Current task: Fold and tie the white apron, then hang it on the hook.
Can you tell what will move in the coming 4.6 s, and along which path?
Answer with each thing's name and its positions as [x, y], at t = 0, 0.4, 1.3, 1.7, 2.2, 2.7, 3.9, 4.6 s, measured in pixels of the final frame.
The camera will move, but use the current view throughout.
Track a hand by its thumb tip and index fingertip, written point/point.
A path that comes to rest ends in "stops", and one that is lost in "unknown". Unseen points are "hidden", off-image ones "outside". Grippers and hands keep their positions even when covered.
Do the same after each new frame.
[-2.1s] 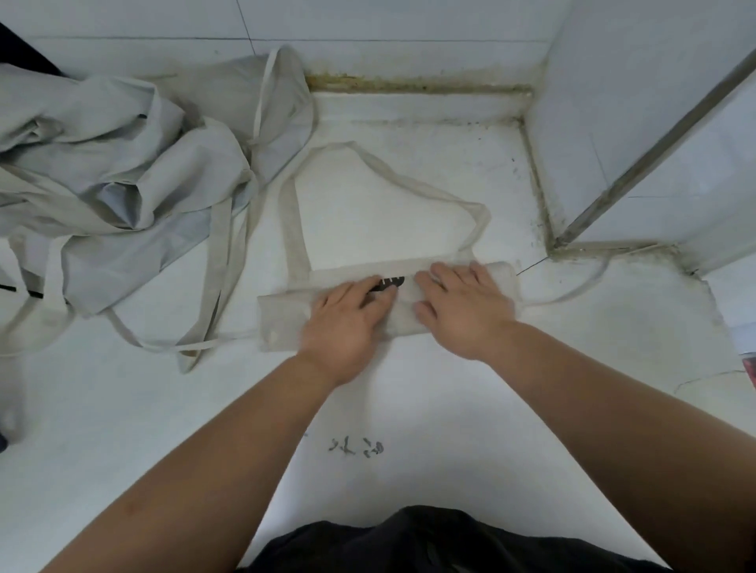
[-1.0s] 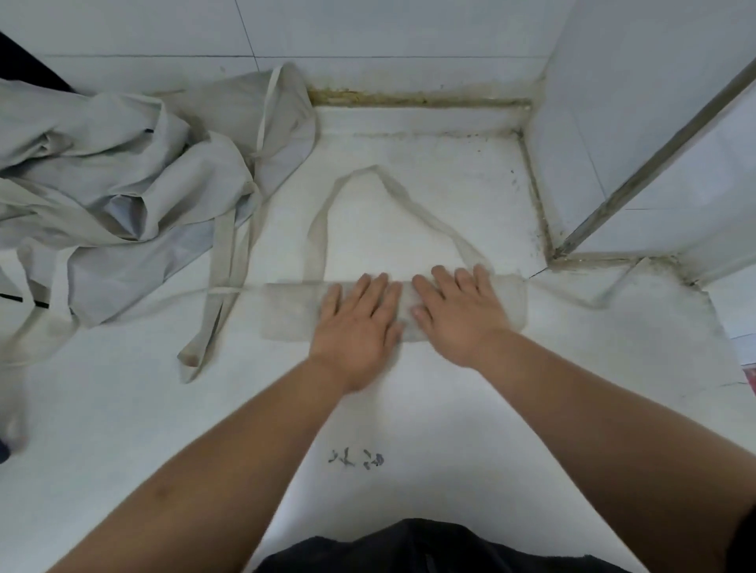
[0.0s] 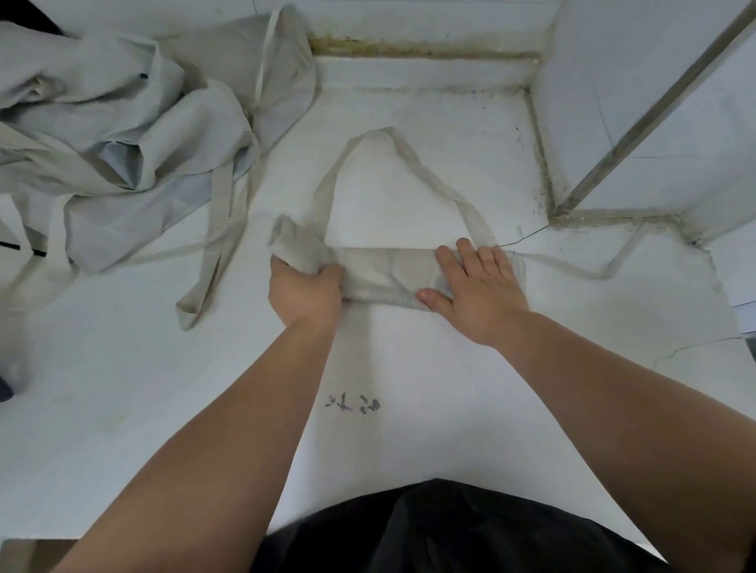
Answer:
white apron with dark lettering: [396, 276] [415, 280] [416, 280] [399, 283] [398, 283] [400, 280] [394, 280] [401, 280]
left hand: [330, 264]/[300, 253] [337, 290]/[344, 268] [366, 276]/[377, 269] [372, 288]/[365, 279] [389, 260]/[391, 249] [390, 239]/[402, 233] [385, 251]/[396, 249] [353, 263]/[359, 267]
right hand: [422, 286]/[440, 242] [433, 285]/[488, 242] [481, 270]/[494, 263] [437, 292]/[431, 261] [398, 247]/[404, 267] [402, 244]/[409, 271] [408, 251]/[402, 214] [433, 251]/[443, 267]

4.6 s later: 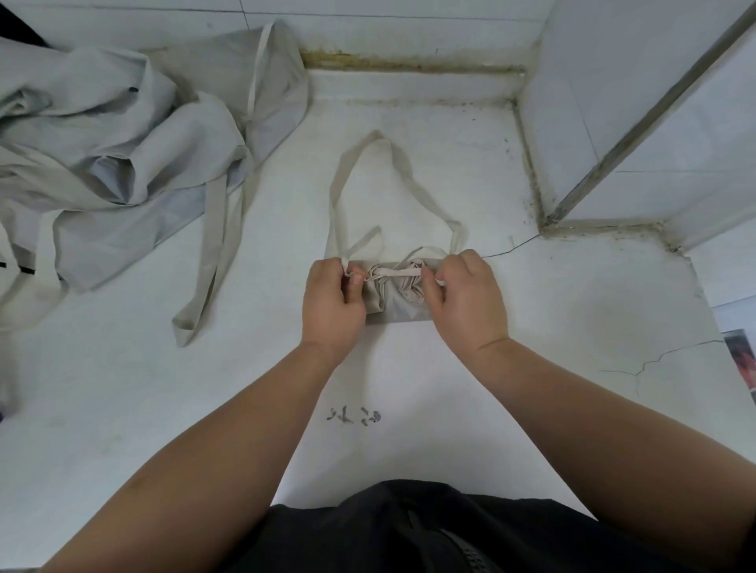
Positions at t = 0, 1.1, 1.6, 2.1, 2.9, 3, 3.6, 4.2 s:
white apron with dark lettering: [398, 292] [395, 307] [375, 298] [390, 246] [373, 269] [376, 268] [380, 290] [383, 307]
left hand: [350, 276]/[356, 280] [327, 289]/[327, 317] [321, 282]/[325, 282] [311, 261]/[320, 268] [362, 261]/[306, 259] [364, 260]/[319, 250] [362, 269]/[352, 309] [360, 282]/[370, 274]
right hand: [430, 264]/[439, 278] [457, 303]/[447, 292] [440, 332]/[423, 292] [446, 230]/[450, 259] [389, 271]/[405, 275] [388, 272]/[404, 277] [401, 254]/[389, 240] [384, 270]/[375, 263]

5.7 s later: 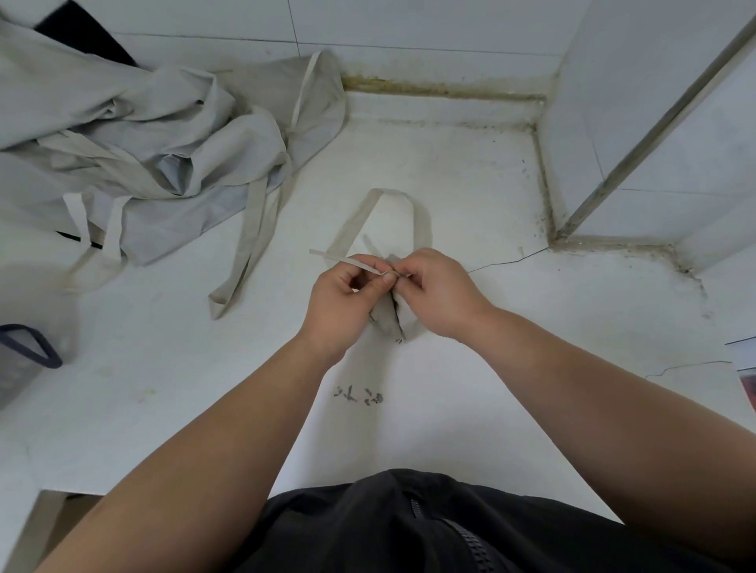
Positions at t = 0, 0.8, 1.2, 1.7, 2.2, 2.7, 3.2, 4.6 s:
white apron with dark lettering: [392, 305] [394, 302] [394, 290] [396, 290] [397, 288] [392, 286] [390, 300] [397, 307]
left hand: [388, 275]/[392, 273] [380, 269]/[383, 271] [371, 264]/[375, 267] [354, 272]/[358, 277] [369, 253]/[377, 255] [377, 247]/[378, 267] [378, 259]/[390, 278] [390, 279]/[383, 278]
right hand: [394, 274]/[394, 288] [405, 266]/[394, 272] [412, 257]/[425, 279] [445, 276]/[450, 270] [396, 261]/[415, 271] [399, 256]/[411, 284] [397, 265]/[386, 264] [388, 284]/[396, 283]

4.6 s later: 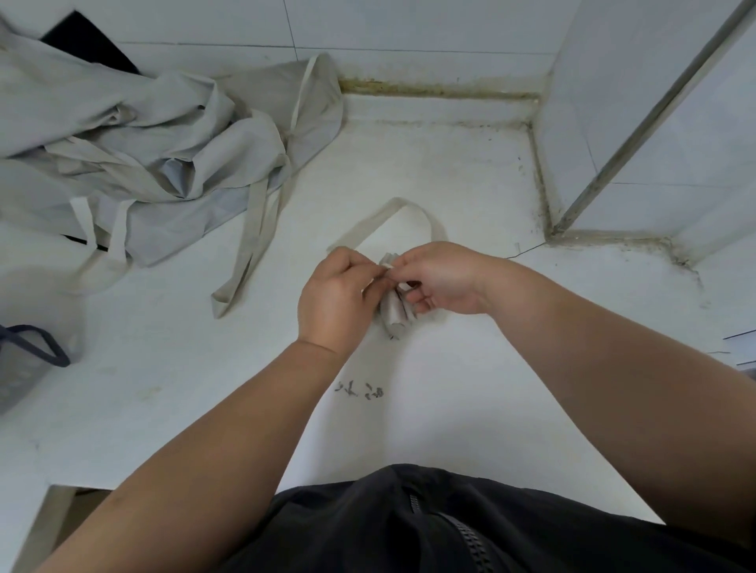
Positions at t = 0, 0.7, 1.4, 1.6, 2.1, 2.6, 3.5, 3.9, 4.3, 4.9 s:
white apron with dark lettering: [396, 302] [393, 293] [389, 289] [389, 303] [339, 228] [324, 310] [597, 271] outside hidden hidden
left hand: [388, 274]/[381, 274] [366, 286]/[349, 296] [399, 294]/[376, 277] [397, 291]/[382, 298] [309, 221]/[324, 211] [392, 238]/[396, 240] outside unknown
right hand: [386, 279]/[394, 278] [457, 313]/[433, 293] [409, 291]/[396, 291] [412, 317]/[396, 288] [433, 227]/[432, 243] [411, 246]/[409, 204] outside unknown

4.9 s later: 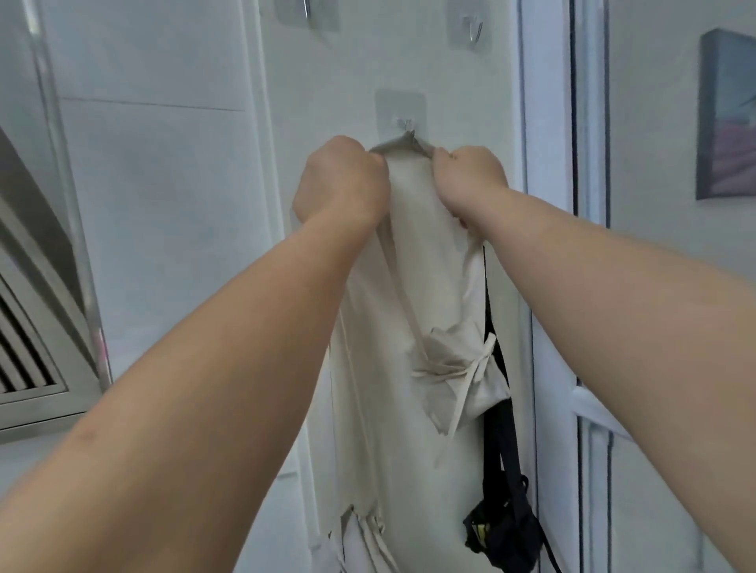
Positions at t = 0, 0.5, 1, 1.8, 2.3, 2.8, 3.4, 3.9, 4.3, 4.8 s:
white apron with dark lettering: [458, 376] [450, 416] stops
left hand: [360, 153]/[360, 179] [334, 210]/[331, 235] outside outside outside outside unknown
right hand: [443, 154]/[450, 181] [398, 193]/[415, 210] outside outside outside outside unknown

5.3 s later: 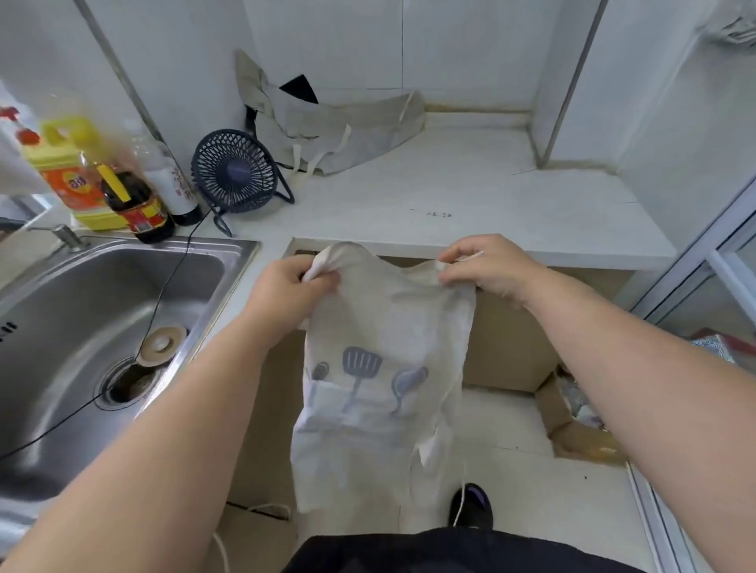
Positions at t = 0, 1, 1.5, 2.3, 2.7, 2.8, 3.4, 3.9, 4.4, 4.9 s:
white apron with utensil print: [378, 384] [411, 321] [452, 326] [445, 345] [428, 280] [428, 281] [438, 287] [459, 205] [483, 122] [464, 137]
left hand: [334, 274]/[328, 286] [305, 219]/[320, 224] [370, 252]/[390, 257] [375, 255]/[380, 253] [337, 173]/[332, 185] [354, 200]/[345, 210] [353, 182]/[363, 176] [411, 66]/[397, 41] outside [432, 45]/[420, 37]
right hand: [436, 277]/[433, 266] [498, 208]/[488, 212] [504, 181]/[510, 178] [519, 258]/[511, 247] [545, 185]/[543, 187] [543, 207]/[539, 206] [542, 190]/[533, 186] [554, 65]/[551, 52] outside [504, 40]/[506, 35]

